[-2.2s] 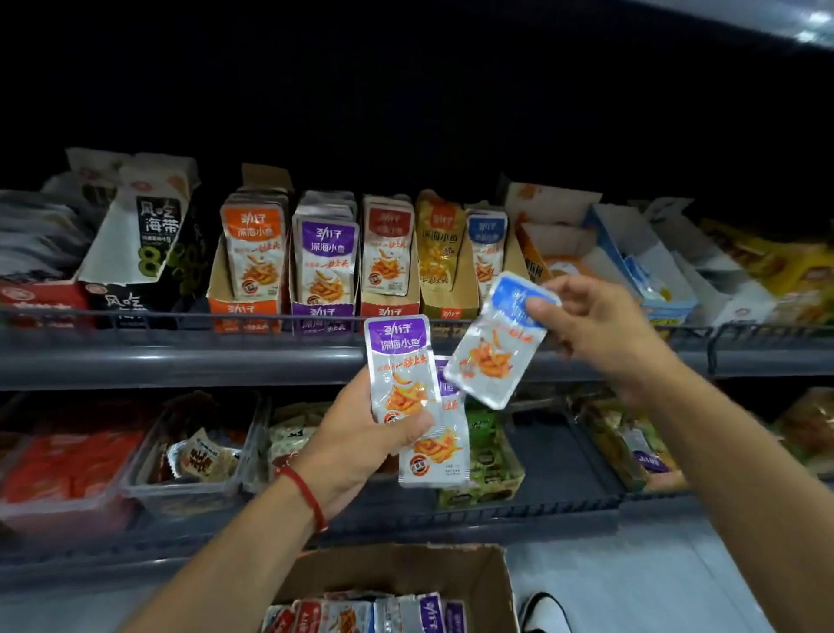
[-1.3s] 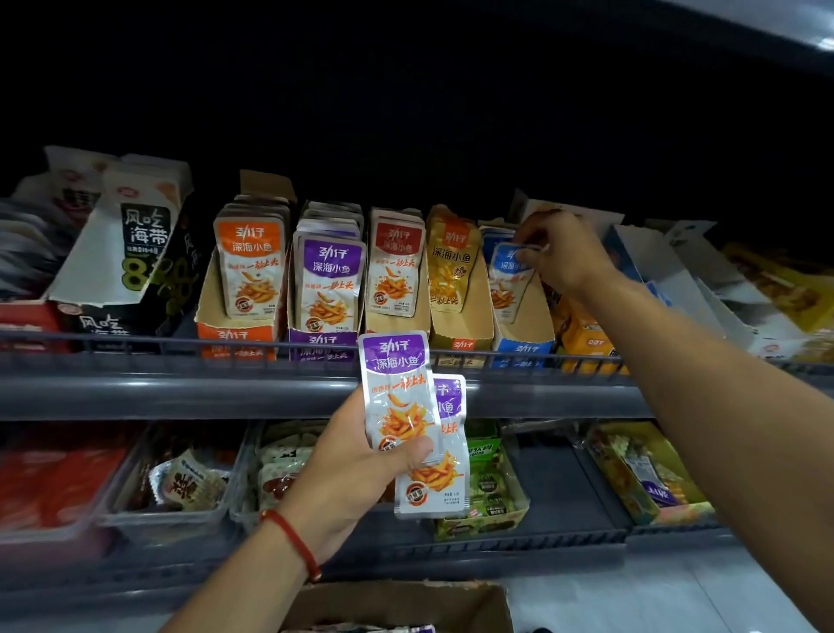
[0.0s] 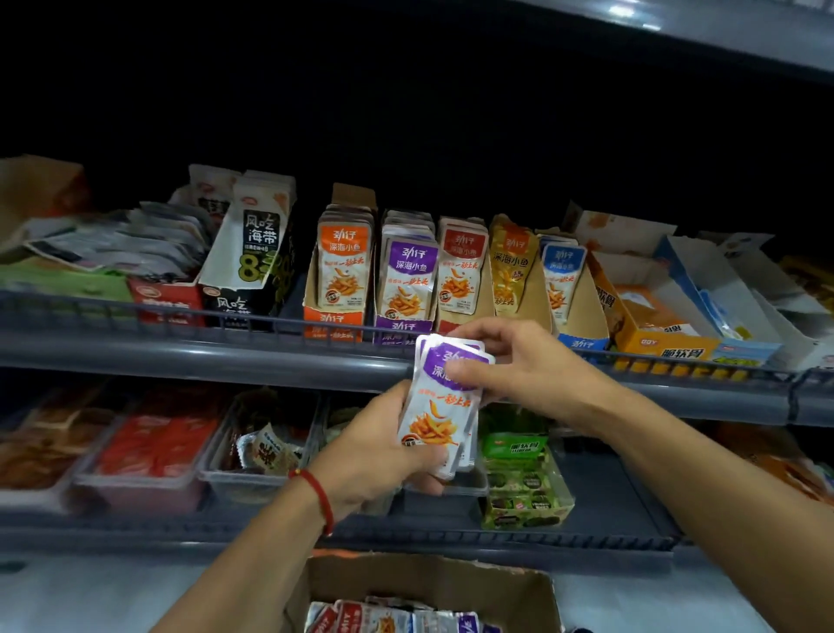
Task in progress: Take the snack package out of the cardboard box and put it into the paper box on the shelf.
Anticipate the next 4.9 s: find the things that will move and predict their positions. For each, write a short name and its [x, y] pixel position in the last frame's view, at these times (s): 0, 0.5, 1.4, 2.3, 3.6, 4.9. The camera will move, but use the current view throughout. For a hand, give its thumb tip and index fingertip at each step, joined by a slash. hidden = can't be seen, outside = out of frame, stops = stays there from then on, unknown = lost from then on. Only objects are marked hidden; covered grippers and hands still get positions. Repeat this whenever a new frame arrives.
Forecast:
purple snack packets: [443, 405] [425, 374] [426, 255] [410, 281] [401, 271] [401, 271]
left hand: [451, 455]/[452, 395] [421, 410]/[417, 377] [381, 356]/[372, 322] [420, 382]/[422, 310] [372, 376]/[385, 306] outside
right hand: [452, 367]/[448, 342] [435, 360]/[441, 327] [429, 248]/[422, 207] [410, 274]/[415, 226] [501, 342]/[521, 331] outside/[480, 619]

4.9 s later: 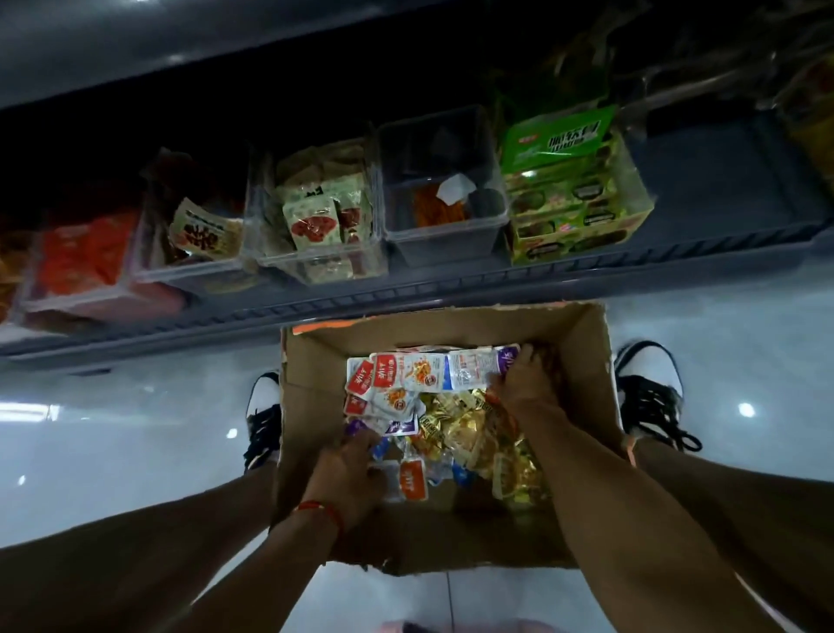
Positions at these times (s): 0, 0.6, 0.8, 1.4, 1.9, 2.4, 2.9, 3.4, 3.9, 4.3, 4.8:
purple snack packets: [485, 367] [482, 417] [487, 402] [461, 404] [457, 413] [419, 396] [211, 59] hidden outside outside outside
left hand: [387, 471]/[385, 443] [389, 473]/[392, 440] [412, 467]/[416, 417] [461, 476]/[470, 444] [458, 472]/[439, 406] [403, 455]/[442, 419] [168, 138]/[192, 48] outside outside outside [349, 358]/[351, 352]
right hand: [489, 375]/[523, 349] [498, 427]/[519, 398] [486, 425]/[501, 402] [518, 366]/[500, 374] [474, 400]/[462, 404] [409, 405]/[412, 320] [151, 25]/outside unknown

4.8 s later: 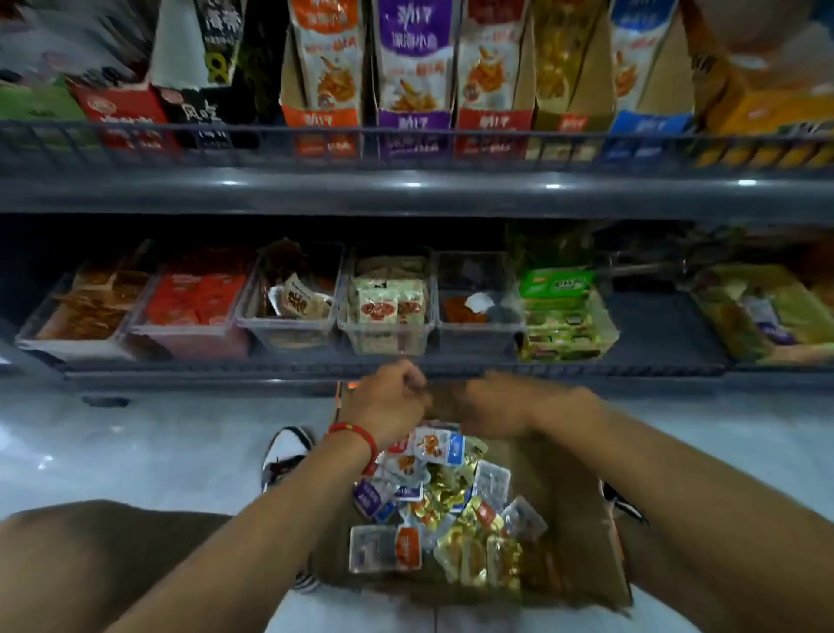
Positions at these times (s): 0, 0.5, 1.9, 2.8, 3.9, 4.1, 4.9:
red snack packets: hidden [414, 441] [469, 416] [509, 162] [493, 52] [495, 50] [490, 44]
left hand: [429, 398]/[429, 396] [396, 519]/[394, 494] [483, 418]/[491, 401] [489, 214]/[474, 169] [394, 151]/[387, 121] [394, 155]/[390, 125] [416, 395]/[426, 390]
right hand: [457, 424]/[462, 418] [417, 470]/[422, 446] [487, 423]/[478, 383] [542, 141]/[538, 98] [501, 30]/outside [504, 23]/outside [478, 422]/[471, 416]

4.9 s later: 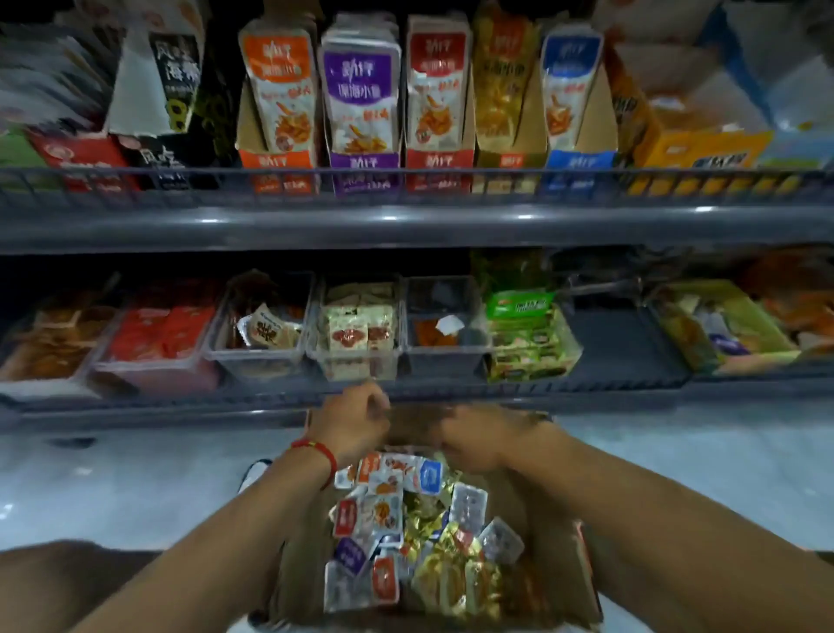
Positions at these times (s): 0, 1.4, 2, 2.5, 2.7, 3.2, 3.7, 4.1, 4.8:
red snack packet: hidden [442, 465] [497, 428] [460, 363] [472, 328] [444, 9] [430, 89] [429, 85] [361, 70]
purple snack packets: [352, 553] [410, 498] [414, 446] [416, 386] [413, 336] [370, 247] [360, 240] stops
left hand: [382, 421]/[391, 416] [404, 506]/[400, 513] [410, 430]/[398, 402] [435, 343]/[436, 315] [439, 303]/[438, 270] [386, 229]/[377, 204] [374, 221]/[361, 200] [371, 223]/[354, 200] [373, 218]/[361, 206]
right hand: [445, 445]/[439, 439] [452, 482]/[451, 477] [512, 436]/[510, 416] [447, 358]/[471, 290] [466, 316]/[472, 254] outside [455, 56]/[462, 37] [458, 41]/[465, 2] [372, 254]/[384, 181]

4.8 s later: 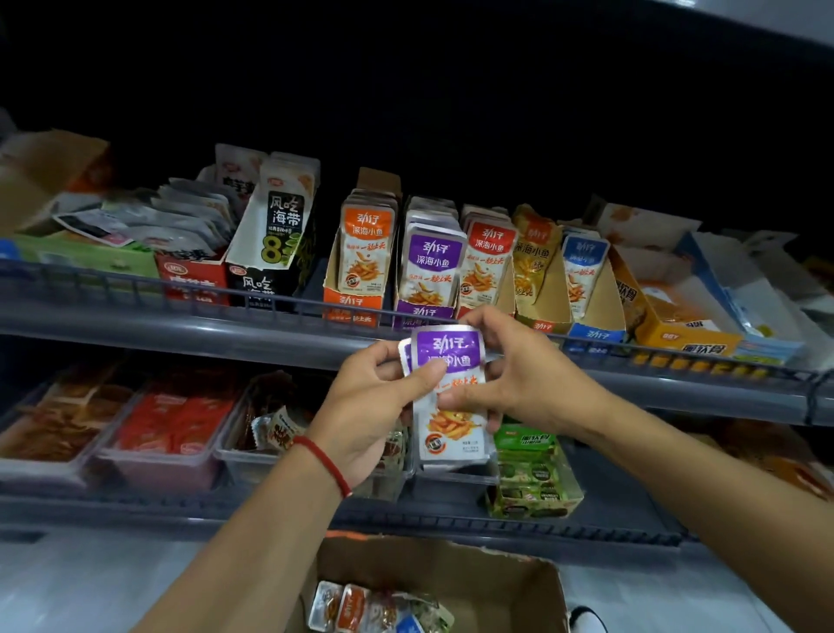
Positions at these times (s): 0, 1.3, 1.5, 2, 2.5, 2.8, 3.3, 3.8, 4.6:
purple snack packets: [447, 397] [447, 251] [437, 252] [436, 262] [430, 262] [430, 274] [431, 284] stops
left hand: [445, 370]/[427, 352] [379, 368]/[374, 333] [379, 366]/[376, 333] [384, 369]/[382, 337] [389, 370]/[388, 339] [389, 374]/[389, 343] [396, 409]/[395, 383] outside outside
right hand: [442, 401]/[455, 340] [451, 243]/[453, 202] [443, 244]/[452, 200] [442, 252]/[443, 211] [436, 255]/[440, 204] [438, 253]/[438, 220] [452, 344]/[442, 329] outside outside

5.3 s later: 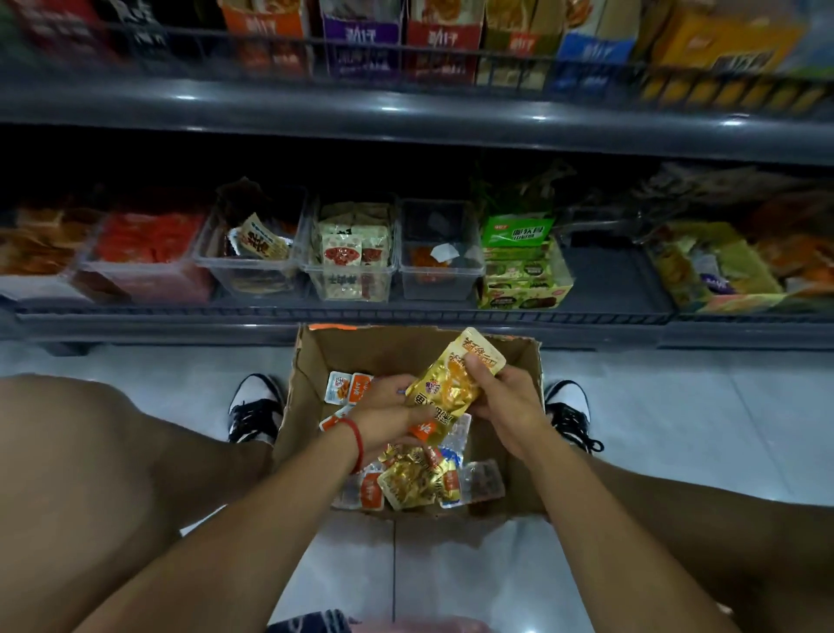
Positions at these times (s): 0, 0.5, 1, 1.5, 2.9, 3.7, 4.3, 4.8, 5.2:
gold snack packet: [452, 384] [446, 320] [458, 245] [526, 176] outside outside hidden hidden hidden
left hand: [438, 414]/[438, 395] [428, 314]/[415, 313] [458, 248]/[451, 170] [498, 223]/[504, 172] [434, 103]/[439, 95] [431, 148]/[444, 134] [383, 447]/[382, 433] [380, 438]/[367, 437] [387, 435]/[377, 426]
right hand: [467, 358]/[457, 366] [467, 318]/[470, 297] [494, 241]/[519, 208] [555, 138]/[556, 119] outside outside [452, 400]/[449, 397] [403, 410]/[429, 396] [420, 412]/[426, 398]

